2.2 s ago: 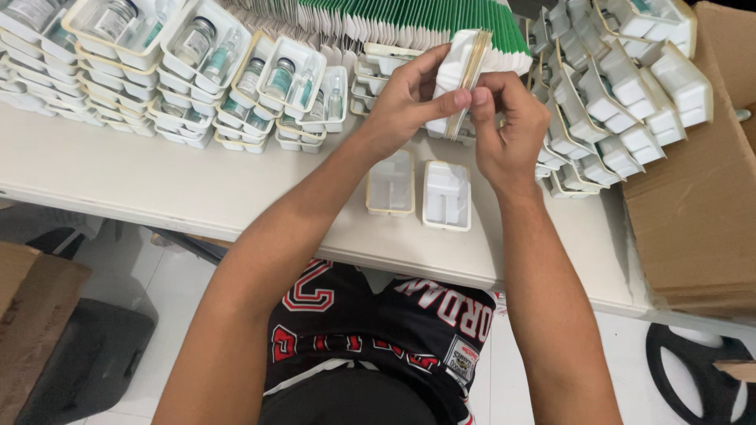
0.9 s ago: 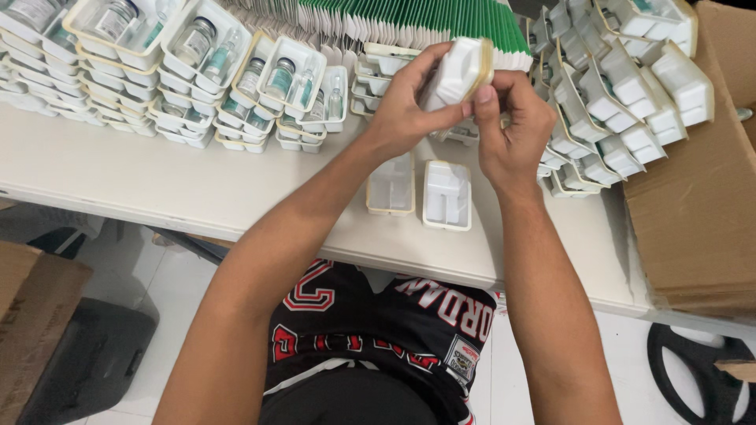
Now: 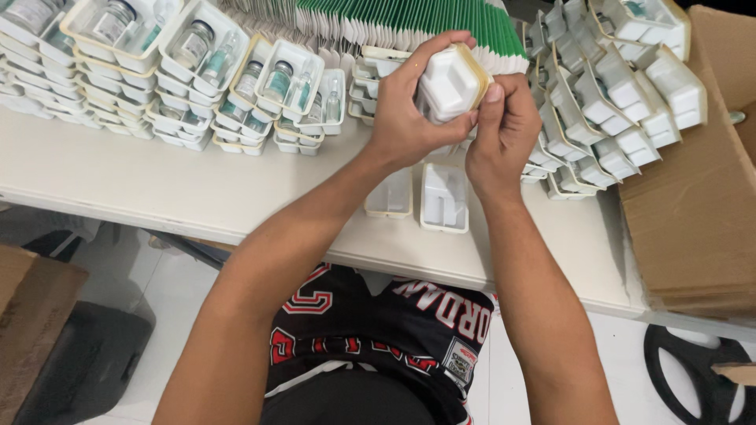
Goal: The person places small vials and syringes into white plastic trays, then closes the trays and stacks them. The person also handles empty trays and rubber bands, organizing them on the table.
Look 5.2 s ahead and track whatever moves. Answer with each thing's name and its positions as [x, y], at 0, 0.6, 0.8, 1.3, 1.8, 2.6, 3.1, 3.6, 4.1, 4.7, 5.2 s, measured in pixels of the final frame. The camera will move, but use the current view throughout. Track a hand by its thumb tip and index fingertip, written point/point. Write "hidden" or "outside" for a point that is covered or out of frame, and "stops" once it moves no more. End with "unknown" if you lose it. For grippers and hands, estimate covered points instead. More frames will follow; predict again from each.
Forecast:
stack of nested empty white trays: [454, 83] [449, 86] [453, 91] [458, 93] [462, 100] [470, 105] [475, 107] [449, 28] [484, 57] stops
empty white plastic tray: hidden hidden hidden hidden hidden hidden hidden [566, 53] [584, 42] [501, 186] [497, 212]
left hand: [471, 118]/[463, 38] [470, 123]/[454, 32] [460, 127]/[463, 43] [451, 118]/[475, 58] [451, 127]/[476, 66] [454, 134]/[482, 76] [459, 132]/[484, 77] [460, 60]/[433, 3] [466, 128]/[448, 31] [432, 237]/[441, 210] [425, 231]/[427, 209]
right hand: [497, 88]/[483, 101] [488, 99]/[475, 112] [487, 103]/[472, 114] [484, 85]/[477, 99] [492, 91]/[492, 105] [500, 87]/[491, 103] [509, 87]/[507, 103] [606, 75]/[594, 85] [591, 79]/[591, 85] [498, 230]/[503, 222] [485, 243]/[509, 241]

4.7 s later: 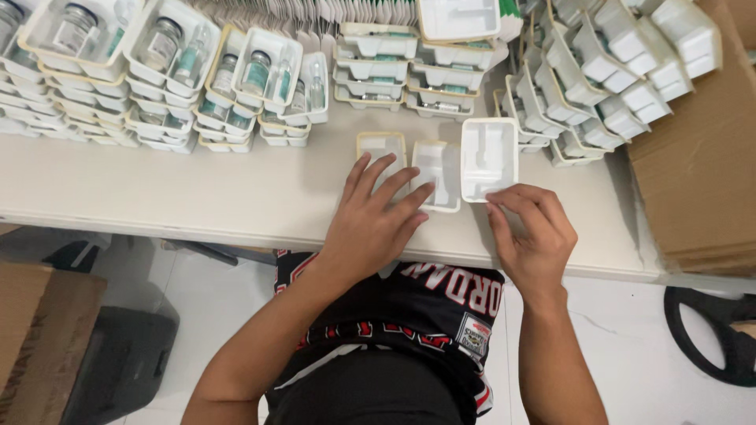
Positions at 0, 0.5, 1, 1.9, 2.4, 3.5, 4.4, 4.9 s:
empty white plastic tray: [489, 159] [488, 186] [514, 171] [474, 193] [474, 168] [453, 157] [451, 120] [451, 120]
empty white tray with cream rim: [436, 176] [424, 171] [425, 172] [412, 167] [414, 165] [408, 161] [397, 124] [397, 124]
empty white tray with yellowish rim: [380, 161] [376, 163] [377, 163] [364, 161] [364, 162] [362, 157] [359, 130] [359, 130]
left hand: [423, 219]/[429, 189] [415, 213]/[415, 190] [408, 211]/[409, 197] [395, 203]/[395, 186] [393, 202]/[393, 187] [384, 193]/[388, 178] [692, 100]/outside outside
right hand: [492, 206]/[496, 197] [480, 220]/[505, 216] [532, 211]/[533, 202] [488, 235]/[466, 213] [461, 212]/[455, 196] [433, 195]/[428, 179] [748, 129]/outside outside

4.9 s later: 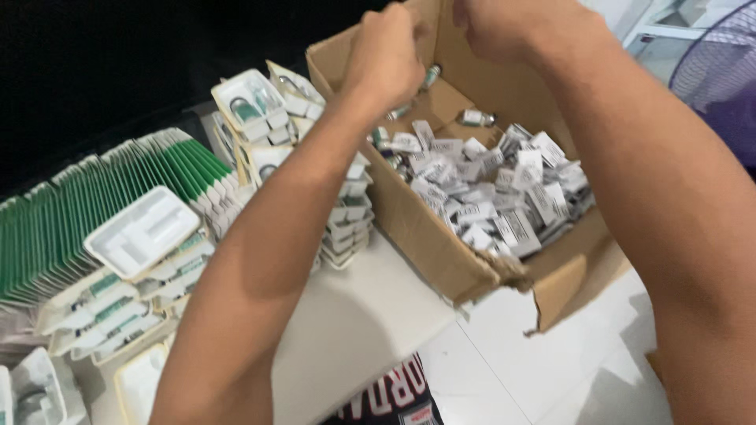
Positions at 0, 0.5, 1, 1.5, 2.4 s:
left hand: [414, 56]/[421, 33] [419, 79]/[426, 70] [424, 106]/[429, 96] [439, 98]/[446, 72] [440, 114]/[446, 104]
right hand: [473, 28]/[457, 14] [494, 130]/[488, 117] [481, 135]/[469, 123] [483, 142]/[464, 131] [482, 146]/[463, 132]

